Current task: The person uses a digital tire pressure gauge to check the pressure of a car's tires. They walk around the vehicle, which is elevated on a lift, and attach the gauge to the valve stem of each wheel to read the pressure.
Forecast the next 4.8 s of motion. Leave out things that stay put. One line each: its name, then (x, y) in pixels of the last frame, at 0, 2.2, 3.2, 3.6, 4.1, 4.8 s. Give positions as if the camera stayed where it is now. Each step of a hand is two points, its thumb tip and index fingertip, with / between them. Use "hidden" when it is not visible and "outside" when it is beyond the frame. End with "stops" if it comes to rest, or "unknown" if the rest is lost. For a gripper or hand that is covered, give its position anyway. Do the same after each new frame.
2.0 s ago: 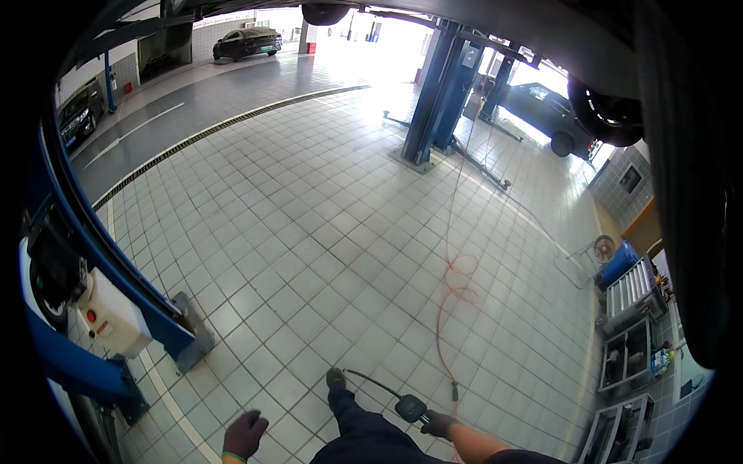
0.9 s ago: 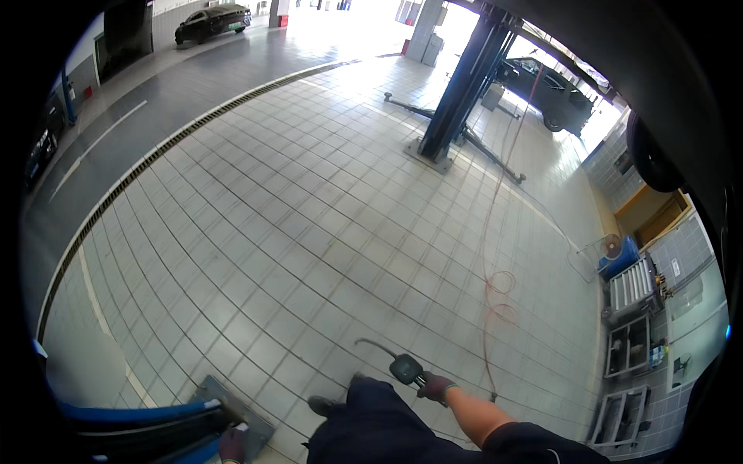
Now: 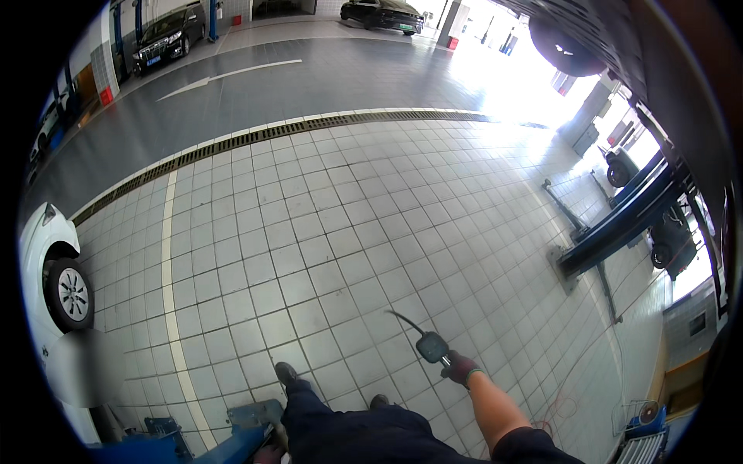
digital tire pressure gauge with hose: (432, 347) (268, 314) (277, 316) (256, 291) (257, 295) (246, 321)
left hand: (279, 446)/(276, 441) outside outside outside stops
right hand: (442, 375)/(449, 356) (245, 296)/(251, 316) (252, 306)/(267, 318) (232, 276)/(241, 294) (231, 288)/(243, 306) (219, 314)/(234, 331)

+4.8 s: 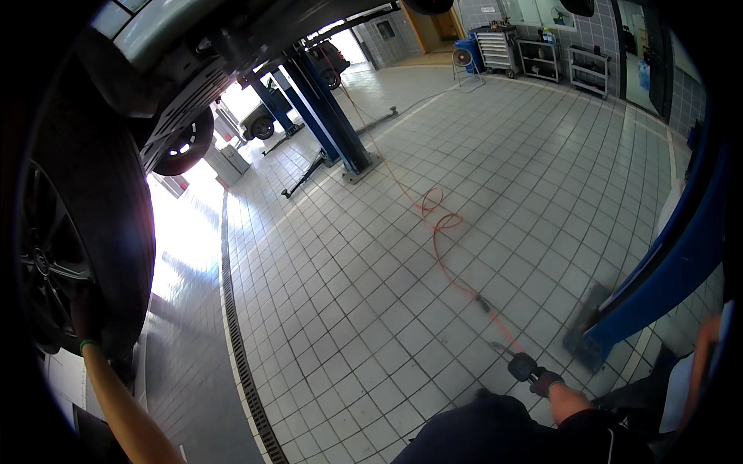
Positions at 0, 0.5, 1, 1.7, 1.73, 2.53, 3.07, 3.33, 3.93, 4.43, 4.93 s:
digital tire pressure gauge with hose: (522, 367) (496, 370) (472, 392) (494, 385) (492, 384) (482, 383) (490, 379) (482, 379) (482, 389) (469, 385) (420, 413)
left hand: (94, 294)/(91, 285) (85, 284)/(80, 274) (90, 282)/(92, 279) (92, 286)/(85, 278) (93, 286)/(86, 280) (87, 291)/(82, 287) (92, 292)/(85, 282) (88, 302)/(76, 286) (350, 426)/(352, 420) (372, 453)/(373, 452) (377, 444)/(358, 432)
right hand: (531, 390)/(536, 374) (502, 395)/(508, 382) (480, 414)/(484, 400) (501, 407)/(508, 390) (501, 406)/(507, 389) (493, 404)/(499, 388) (500, 401)/(507, 383) (492, 403)/(497, 386) (496, 405)/(499, 388) (488, 399)/(486, 383) (446, 409)/(429, 399)

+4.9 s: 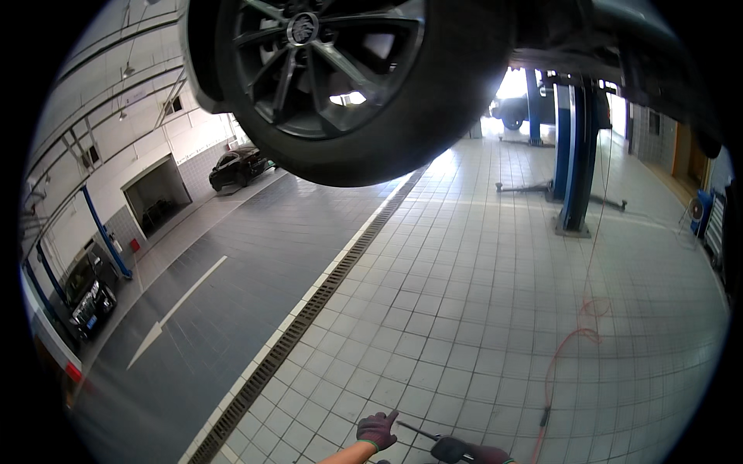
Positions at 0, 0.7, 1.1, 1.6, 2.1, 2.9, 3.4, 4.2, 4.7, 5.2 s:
digital tire pressure gauge with hose: (449, 450) (424, 423) (426, 378) (460, 149) (456, 173) (470, 169) (462, 166) (456, 165) (463, 164) (454, 164)
left hand: (396, 437)/(395, 415) (356, 441)/(357, 432) (362, 381)/(359, 376) (324, 93)/(322, 87) (346, 96)/(344, 89) (351, 97)/(352, 92) stops
right hand: outside/(466, 447) (411, 448)/(428, 429) (405, 410)/(427, 391) (393, 255)/(428, 213) (406, 255)/(436, 230) (438, 215)/(469, 197) (426, 211)/(464, 192) (425, 213)/(460, 192) (438, 210)/(457, 192) (424, 209)/(454, 197)

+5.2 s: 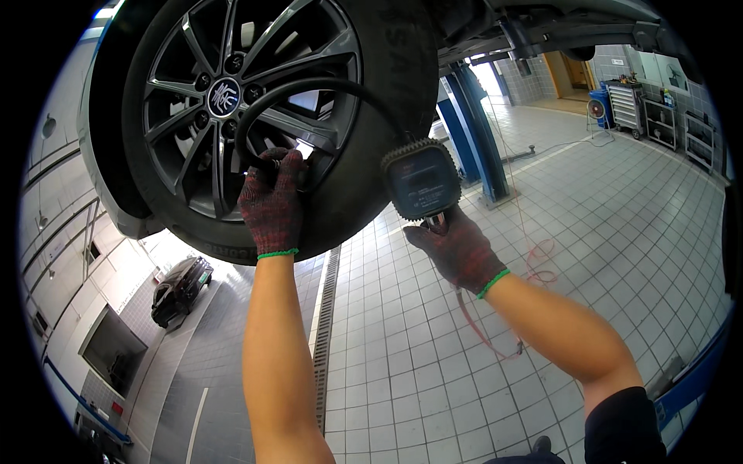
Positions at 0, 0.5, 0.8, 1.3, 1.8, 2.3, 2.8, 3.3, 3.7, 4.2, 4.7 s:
digital tire pressure gauge with hose: (421, 180) (421, 176) (421, 177) (433, 179) (543, 355) (587, 389) (584, 381) (593, 391) (589, 392) (583, 393) (584, 400)
left hand: (298, 156)/(292, 153) (296, 155)/(289, 149) (297, 156)/(292, 151) (283, 155)/(275, 158) (430, 460)/(426, 456) outside (312, 268)/(312, 275) (285, 166)/(274, 174) (287, 168)/(272, 171) (289, 161)/(276, 167) (297, 162)/(287, 162)
right hand: (412, 235)/(427, 212) (408, 231)/(428, 209) (408, 231)/(428, 207) (422, 230)/(434, 212) (549, 379)/(550, 356) (586, 409)/(590, 401) (594, 400)/(596, 388) (591, 409)/(595, 398) (595, 410)/(599, 400) (589, 411)/(592, 400) (592, 418)/(595, 405)

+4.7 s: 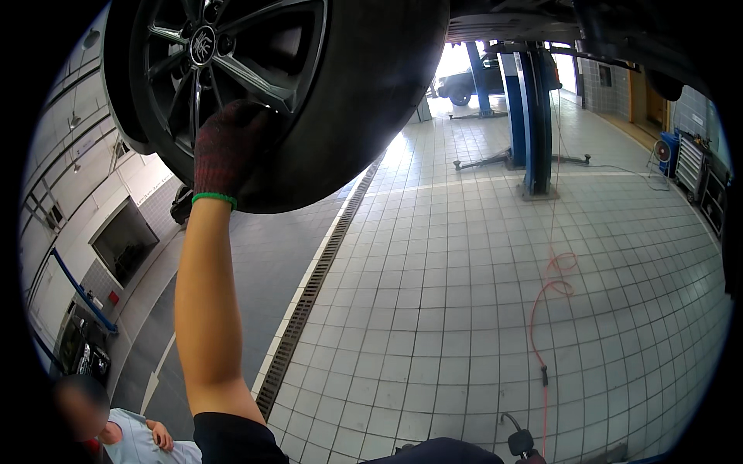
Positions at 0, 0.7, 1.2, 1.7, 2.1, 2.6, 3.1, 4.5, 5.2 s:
digital tire pressure gauge with hose: (520, 442) (513, 436) (514, 440) (515, 443) (516, 446) (514, 446) (492, 433) (357, 267) (369, 255)
left hand: (267, 117)/(262, 114) (263, 118)/(250, 114) (268, 117)/(257, 112) (263, 106)/(252, 107) (265, 114)/(256, 111) (245, 116)/(240, 106) (303, 286)/(286, 261) (283, 365)/(286, 371) (295, 229)/(297, 230)

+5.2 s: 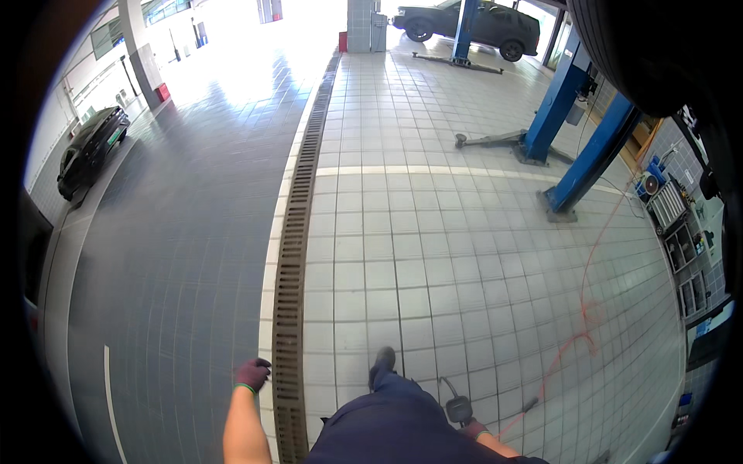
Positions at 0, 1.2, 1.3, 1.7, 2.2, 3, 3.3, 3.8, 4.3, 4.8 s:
digital tire pressure gauge with hose: (459, 409) (483, 258) (491, 258) (495, 249) (443, 241) (413, 182) (412, 191) (409, 186) (400, 191) (401, 193)
left hand: (267, 371)/(270, 367) (422, 136)/(419, 140) (445, 129)/(441, 133) (568, 87)/(573, 89) (604, 19)/(616, 21) (629, 26)/(632, 20) (616, 20)/(629, 21) (611, 19)/(622, 20) (611, 22)/(621, 22) (626, 30)/(639, 32)
right hand: (457, 431)/(468, 421) (465, 262)/(471, 265) (473, 261)/(477, 263) (477, 236)/(485, 245) (443, 222)/(440, 233) (423, 171)/(414, 176) (420, 177)/(412, 182) (418, 172)/(407, 181) (409, 177)/(402, 184) (408, 178)/(401, 185)

